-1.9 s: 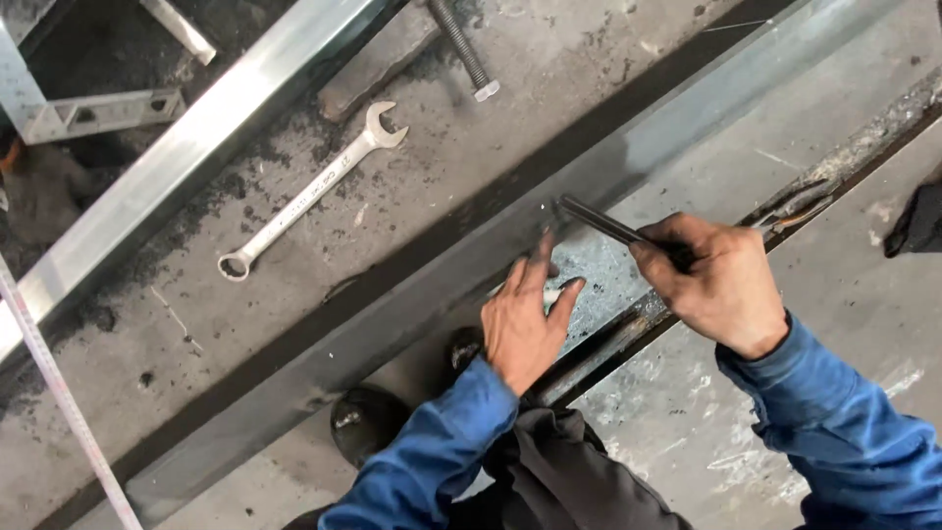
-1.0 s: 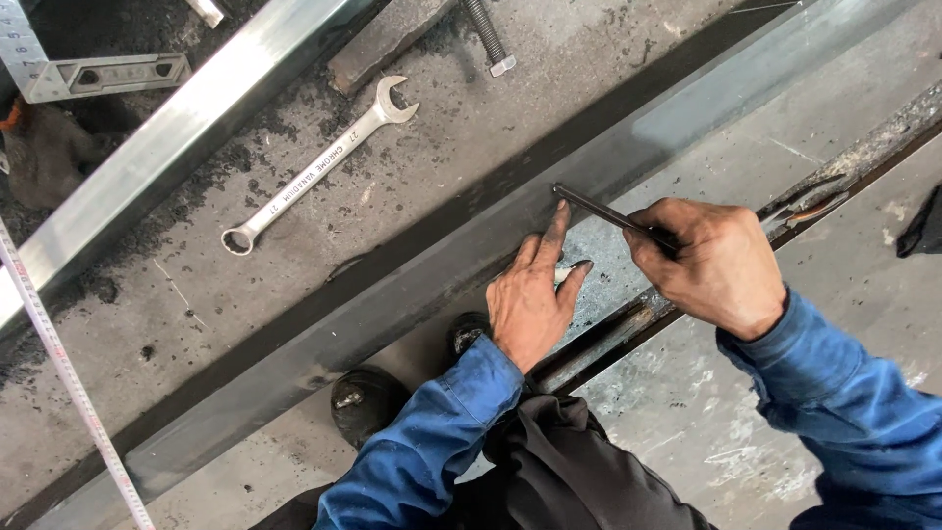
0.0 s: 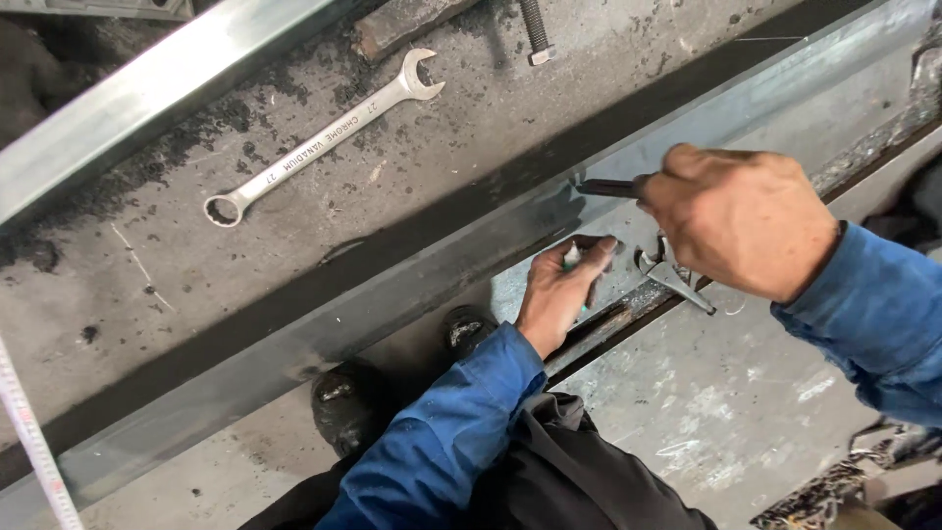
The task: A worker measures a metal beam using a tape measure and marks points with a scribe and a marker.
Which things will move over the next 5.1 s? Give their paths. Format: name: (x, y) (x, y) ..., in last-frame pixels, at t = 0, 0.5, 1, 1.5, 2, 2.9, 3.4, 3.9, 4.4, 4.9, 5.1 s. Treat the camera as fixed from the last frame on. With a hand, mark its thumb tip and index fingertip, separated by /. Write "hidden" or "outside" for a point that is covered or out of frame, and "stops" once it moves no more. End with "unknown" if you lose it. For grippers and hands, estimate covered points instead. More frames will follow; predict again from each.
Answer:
dark metal two-legged scribe: (630, 188) (628, 219) (604, 219) (613, 204) (590, 260) (376, 360) (367, 368) (324, 365) (277, 405) (320, 386) (312, 380)
green marker with white tip: (577, 272) (587, 271) (576, 275) (572, 283) (542, 298) (393, 372) (385, 383) (393, 391) (366, 408) (350, 405) (328, 367)
left hand: (609, 250)/(611, 255) (598, 215)/(604, 234) (584, 217)/(589, 237) (577, 231)/(592, 228) (547, 256)/(557, 247) (356, 334)/(371, 336) (348, 343)/(365, 345) (362, 357)/(369, 343) (334, 360)/(354, 354) (322, 350)/(345, 361) (326, 348)/(348, 364)
right hand: (665, 201)/(653, 193) (657, 233)/(652, 240) (636, 262)/(619, 223) (640, 219)/(628, 226) (625, 297)/(622, 276) (400, 371)/(389, 364) (389, 383)/(382, 372) (360, 370)/(351, 363) (293, 408)/(299, 412) (330, 413)/(323, 372) (340, 417)/(318, 384)

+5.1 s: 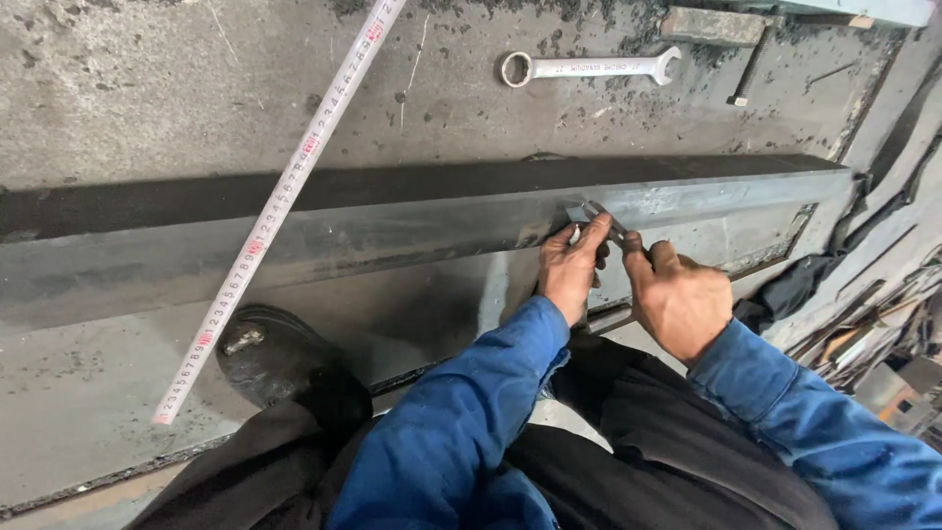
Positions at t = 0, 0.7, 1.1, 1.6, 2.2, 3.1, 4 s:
dark metal two-legged scribe: (620, 234) (641, 251) (579, 244) (396, 267) (385, 261) (322, 281) (347, 278)
green marker with white tip: (577, 238) (571, 243) (563, 286) (454, 284) (442, 302) hidden hidden
left hand: (604, 219)/(605, 240) (595, 228)/(598, 237) (536, 234)/(558, 232) (379, 247)/(386, 219) (361, 257)/(373, 226) (361, 260)/(400, 254) (365, 271)/(415, 249)
right hand: (647, 268)/(632, 237) (659, 249)/(639, 245) (614, 263)/(606, 245) (431, 285)/(419, 260) (421, 280)/(416, 259) (368, 293)/(383, 287) (405, 330)/(395, 302)

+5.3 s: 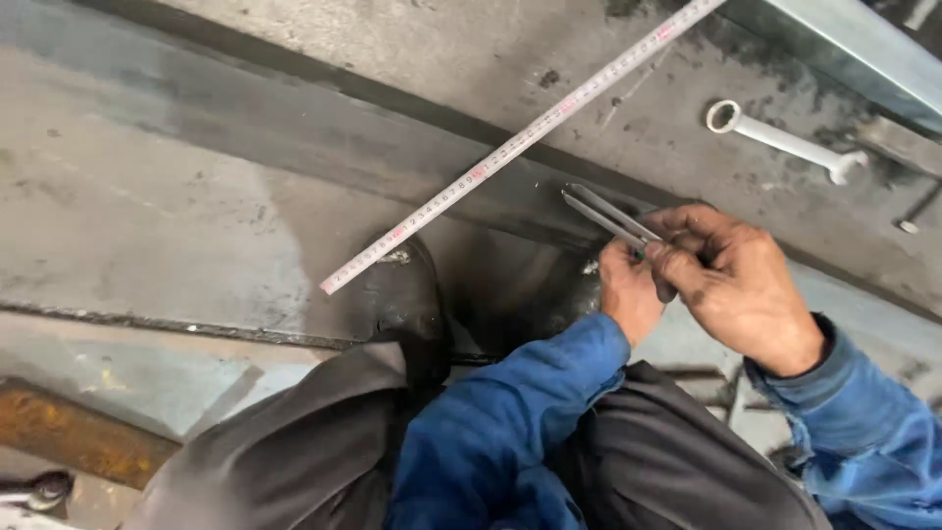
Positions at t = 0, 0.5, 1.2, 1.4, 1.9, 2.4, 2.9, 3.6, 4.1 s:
dark metal two-legged scribe: (618, 222) (610, 235) (590, 232) (585, 234) (584, 235) (550, 226) (571, 241) (566, 230) (527, 220)
green marker with white tip: hidden (600, 298) (582, 290) (541, 252) (537, 252) (530, 251) (523, 250) (520, 253) (513, 251)
left hand: (662, 248)/(666, 264) (574, 233)/(593, 257) (558, 221)/(571, 243) (556, 219)/(572, 238) (548, 223)/(569, 235) (541, 232)/(564, 241) (541, 226)/(554, 231) (532, 230)/(552, 232) (523, 234)/(548, 235)
right hand: (664, 261)/(646, 232) (646, 263)/(629, 240) (624, 263)/(607, 241) (624, 265)/(610, 240) (615, 261)/(602, 237) (581, 252)/(589, 229) (597, 271)/(589, 244) (589, 254)/(586, 222) (573, 224)/(577, 215)

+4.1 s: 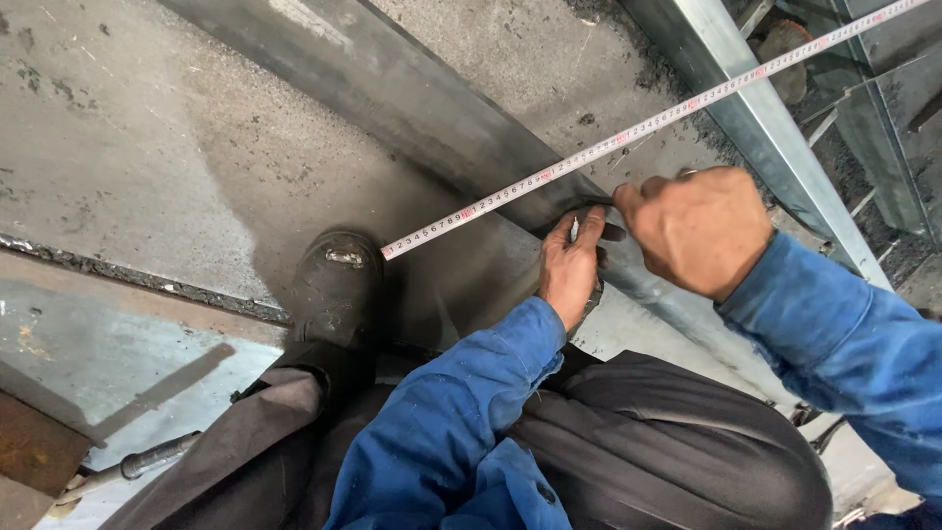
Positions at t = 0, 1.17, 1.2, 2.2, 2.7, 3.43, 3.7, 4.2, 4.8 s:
dark metal two-legged scribe: (603, 203) (597, 209) (595, 207) (549, 268) (510, 277) (506, 282) (511, 277) (303, 241) (311, 167)
green marker with white tip: (575, 233) (585, 280) (587, 280) (596, 99) (627, 51) outside outside outside outside
white tape measure strip: (648, 127) (648, 127) (648, 127) (654, 133) (678, 56) (601, 76) (649, 13) outside (429, 67)
left hand: (595, 216)/(606, 224) (590, 210)/(597, 222) (590, 211)/(597, 223) (629, 109)/(605, 92) (633, 57)/(633, 42) outside outside outside outside
right hand: (647, 211)/(652, 204) (604, 236)/(599, 224) (603, 235)/(599, 223) (569, 301)/(572, 286) (542, 297)/(534, 278) (516, 283)/(531, 293) (511, 279)/(526, 287) (321, 249)/(338, 228) (456, 179)/(458, 185)

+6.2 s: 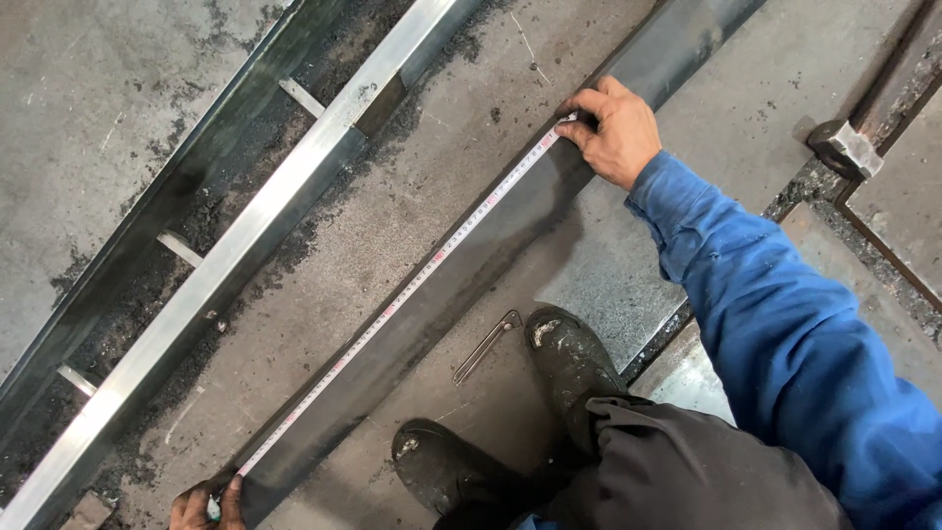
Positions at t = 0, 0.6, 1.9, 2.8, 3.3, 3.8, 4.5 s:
green marker with white tip: (213, 509) (216, 511) (229, 487) (320, 380) (334, 372) (327, 362) (336, 357)
white tape measure strip: (400, 299) (395, 306) (368, 337) (375, 334) (392, 324) (358, 356) (354, 361)
left hand: (236, 481)/(223, 480) (236, 486)/(223, 485) (249, 467)/(229, 471) (334, 383)/(328, 372) (348, 367)/(327, 363) (352, 368)/(303, 353) (349, 372)/(276, 343)
right hand: (564, 129)/(566, 113) (565, 134)/(569, 116) (569, 132)/(570, 115) (577, 128)/(574, 112) (597, 126)/(590, 113) (482, 202)/(468, 178) (345, 356)/(336, 339)

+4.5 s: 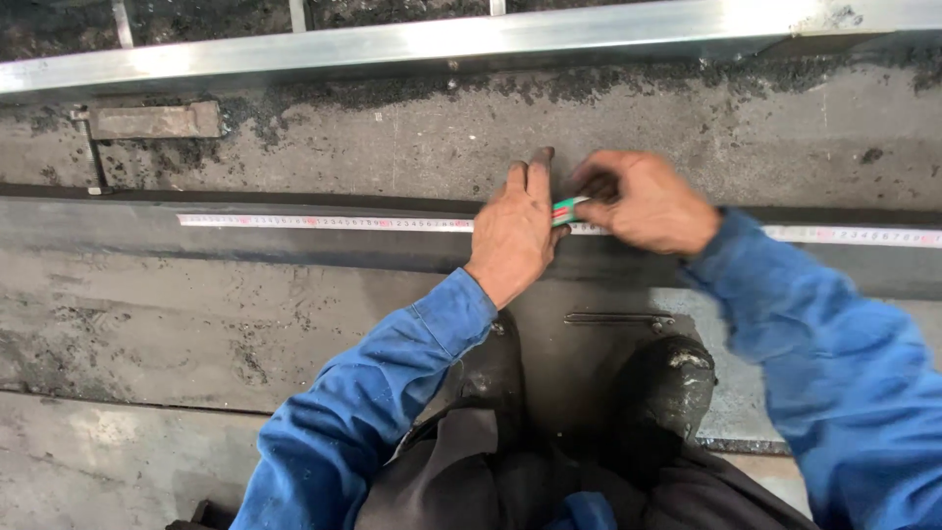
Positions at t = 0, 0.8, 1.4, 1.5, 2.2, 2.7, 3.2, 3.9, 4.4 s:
green marker with white tip: (568, 211) (679, 249) (670, 245) (670, 244) (669, 245) (701, 242) (684, 224) (693, 220) (696, 216)
white tape measure strip: (581, 230) (586, 227) (576, 228) (576, 228) (577, 230) (577, 229) (468, 229) (449, 223) (436, 222)
left hand: (560, 232)/(541, 150) (568, 229)/(563, 216) (568, 228)/(565, 212) (567, 227)/(565, 212) (566, 228)/(565, 214) (563, 228)/(564, 216) (551, 227)/(557, 211) (339, 223)/(329, 216) (339, 224)/(323, 217)
right hand: (580, 219)/(578, 196) (648, 258)/(666, 239) (641, 246)/(659, 235) (641, 246)/(659, 235) (641, 245)/(657, 235) (669, 242)/(688, 228) (659, 243)/(664, 216) (669, 236)/(679, 211) (673, 235)/(682, 208)

